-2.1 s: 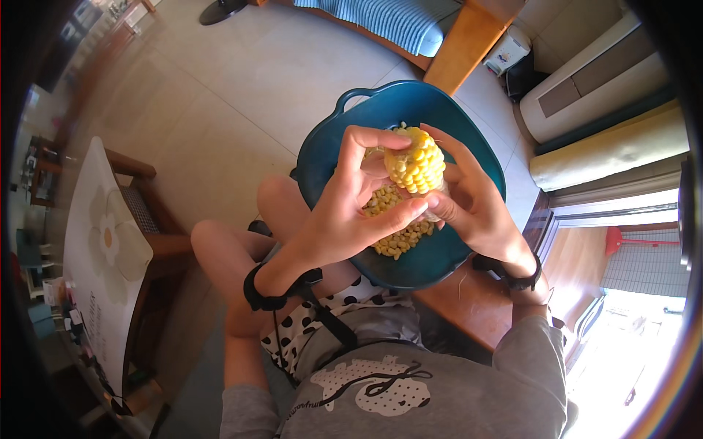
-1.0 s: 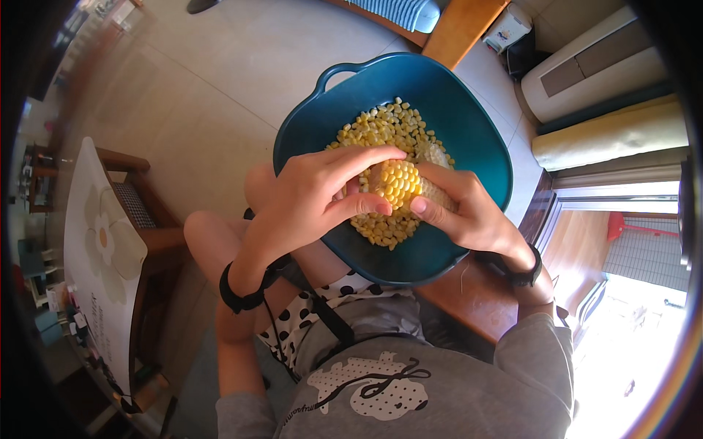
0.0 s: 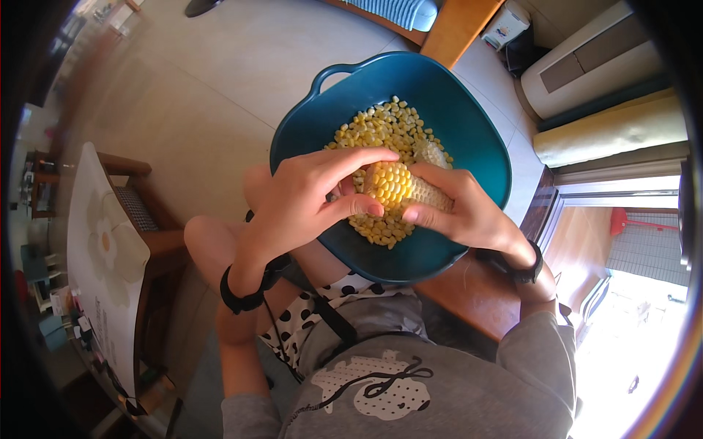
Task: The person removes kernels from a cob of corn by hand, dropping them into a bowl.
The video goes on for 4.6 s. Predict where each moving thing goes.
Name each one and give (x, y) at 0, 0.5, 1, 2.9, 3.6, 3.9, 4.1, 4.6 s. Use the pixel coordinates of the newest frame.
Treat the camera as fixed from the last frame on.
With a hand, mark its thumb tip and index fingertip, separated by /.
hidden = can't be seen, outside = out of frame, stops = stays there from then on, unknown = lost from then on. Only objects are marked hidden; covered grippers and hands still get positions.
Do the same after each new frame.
partly shelled corn cob: (409, 188) (408, 194) (406, 191) (407, 204) stops
left hand: (380, 209)/(391, 154) (379, 220)/(394, 163) (379, 216)/(393, 158) (383, 227)/(399, 175) (378, 217)/(394, 166) (379, 218)/(397, 172) stops
right hand: (402, 218)/(396, 177) (399, 216)/(402, 185) (403, 209)/(400, 177) (403, 205)/(401, 202) (402, 237)/(395, 190) (405, 207)/(402, 203) (412, 201)/(405, 200) (404, 238)/(395, 188)

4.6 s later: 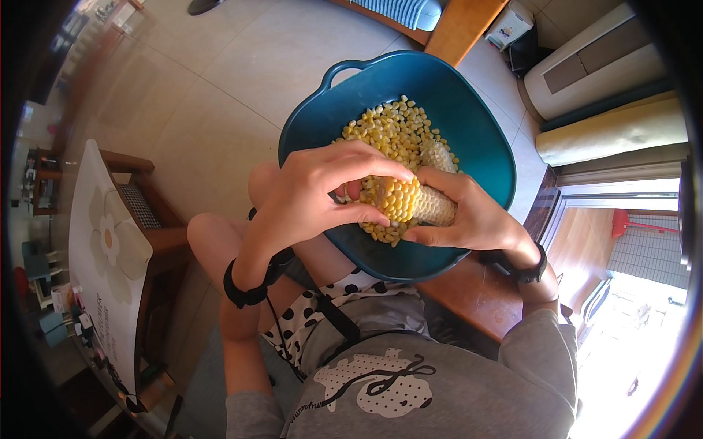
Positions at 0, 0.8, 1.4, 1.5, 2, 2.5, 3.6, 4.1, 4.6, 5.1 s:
partly shelled corn cob: (415, 202) (416, 207) (415, 208) (415, 208) (415, 206) (412, 199) (410, 201) (414, 181) (417, 165) (425, 199)
left hand: (383, 215)/(404, 174) (385, 226)/(405, 188) (380, 223)/(398, 187) (379, 223)/(397, 185) (385, 223)/(401, 178) (390, 222)/(404, 171) (387, 222)/(401, 175) (387, 221)/(395, 150) (437, 203)/(404, 108) (442, 217)/(423, 160)
right hand: (410, 237)/(402, 187) (411, 209)/(413, 205) (416, 220)/(414, 203) (412, 234)/(406, 199) (413, 206)/(408, 204) (404, 219)/(405, 193) (410, 231)/(407, 198) (419, 208)/(421, 145) (410, 240)/(424, 142) (474, 173)/(423, 174)

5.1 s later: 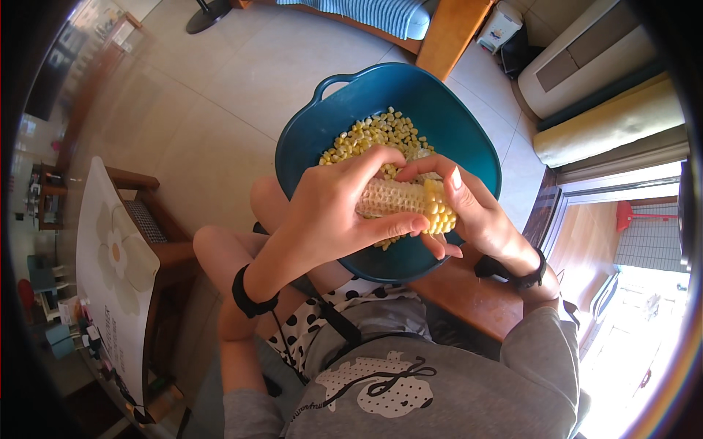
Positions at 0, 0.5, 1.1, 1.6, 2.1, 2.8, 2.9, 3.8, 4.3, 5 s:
partly shelled corn cob: (406, 202) (399, 193) (395, 193) (395, 192) (394, 196) (392, 201) (392, 201) (391, 199) (389, 199) (388, 185)
left hand: (423, 218)/(403, 165) (414, 211)/(398, 177) (402, 188)/(398, 196) (379, 166)/(376, 204) (366, 144)/(381, 154) (401, 190)/(392, 195) (400, 190)/(392, 195) (392, 179)/(388, 193) (360, 159)/(371, 179) (404, 186)/(384, 180)
right hand: (448, 174)/(405, 179) (438, 162)/(400, 156) (415, 215)/(395, 152) (414, 210)/(395, 151) (425, 191)/(400, 154) (412, 198)/(394, 164) (412, 197)/(393, 163) (410, 197)/(394, 164) (412, 195)/(394, 163) (416, 183)/(398, 166)

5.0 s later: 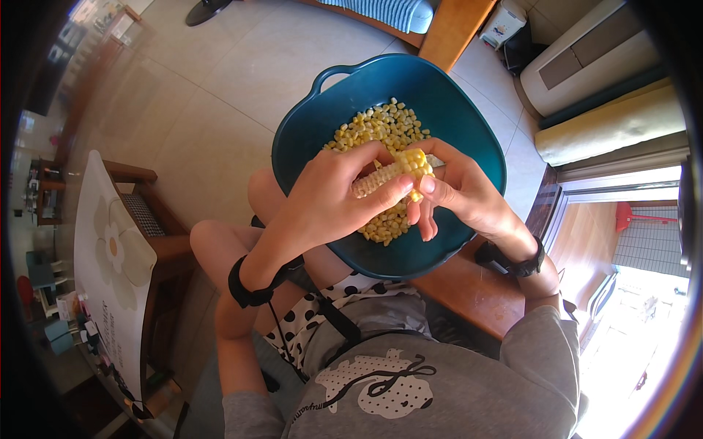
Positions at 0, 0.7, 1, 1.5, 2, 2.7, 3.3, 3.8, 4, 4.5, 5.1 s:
left hand: (410, 180)/(388, 174) (398, 176)/(387, 171) (396, 175)/(387, 172) (390, 163)/(382, 174) (379, 148)/(373, 180) (402, 169)/(388, 168) (399, 173)/(391, 175) (391, 169)/(392, 173) (400, 178)/(396, 174) (380, 148)/(380, 182) (407, 182)/(392, 173)

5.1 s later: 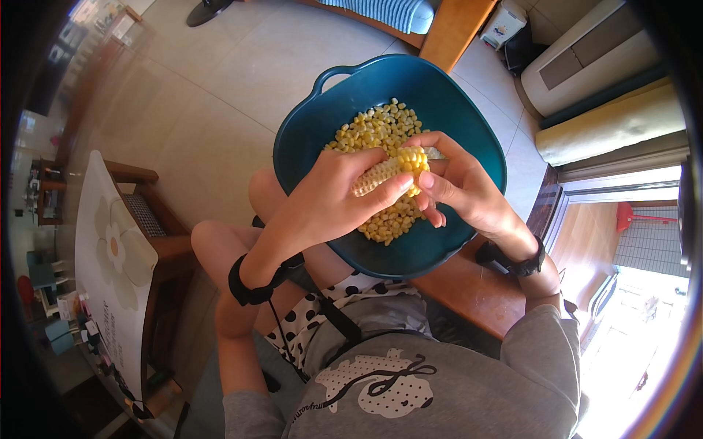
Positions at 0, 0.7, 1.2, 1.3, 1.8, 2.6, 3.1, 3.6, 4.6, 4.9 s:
left hand: (408, 181)/(393, 173) (392, 166)/(387, 181) (397, 157)/(386, 189) (413, 178)/(395, 180) (406, 184)/(396, 180) (394, 169)/(393, 180) (387, 146)/(382, 141) (408, 185)/(390, 178) (386, 154)/(382, 172) (412, 194)/(398, 175)
right hand: (423, 175)/(404, 149) (421, 177)/(404, 150) (421, 169)/(407, 153) (423, 164)/(414, 163) (425, 171)/(423, 179) unknown

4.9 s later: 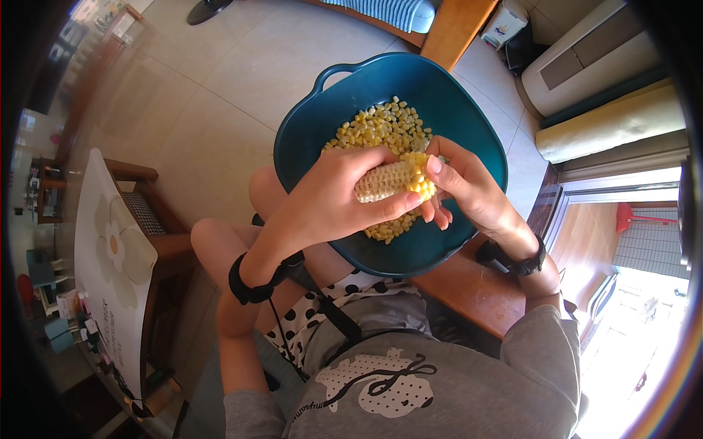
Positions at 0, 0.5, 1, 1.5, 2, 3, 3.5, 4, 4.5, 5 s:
left hand: (413, 192)/(399, 174) (410, 195)/(397, 174) (404, 191)/(397, 180) (393, 167)/(392, 176) (412, 191)/(406, 141) (407, 200)/(395, 170) (408, 189)/(397, 167) (393, 162)/(382, 168) (415, 211)/(395, 170) (411, 209)/(399, 169)

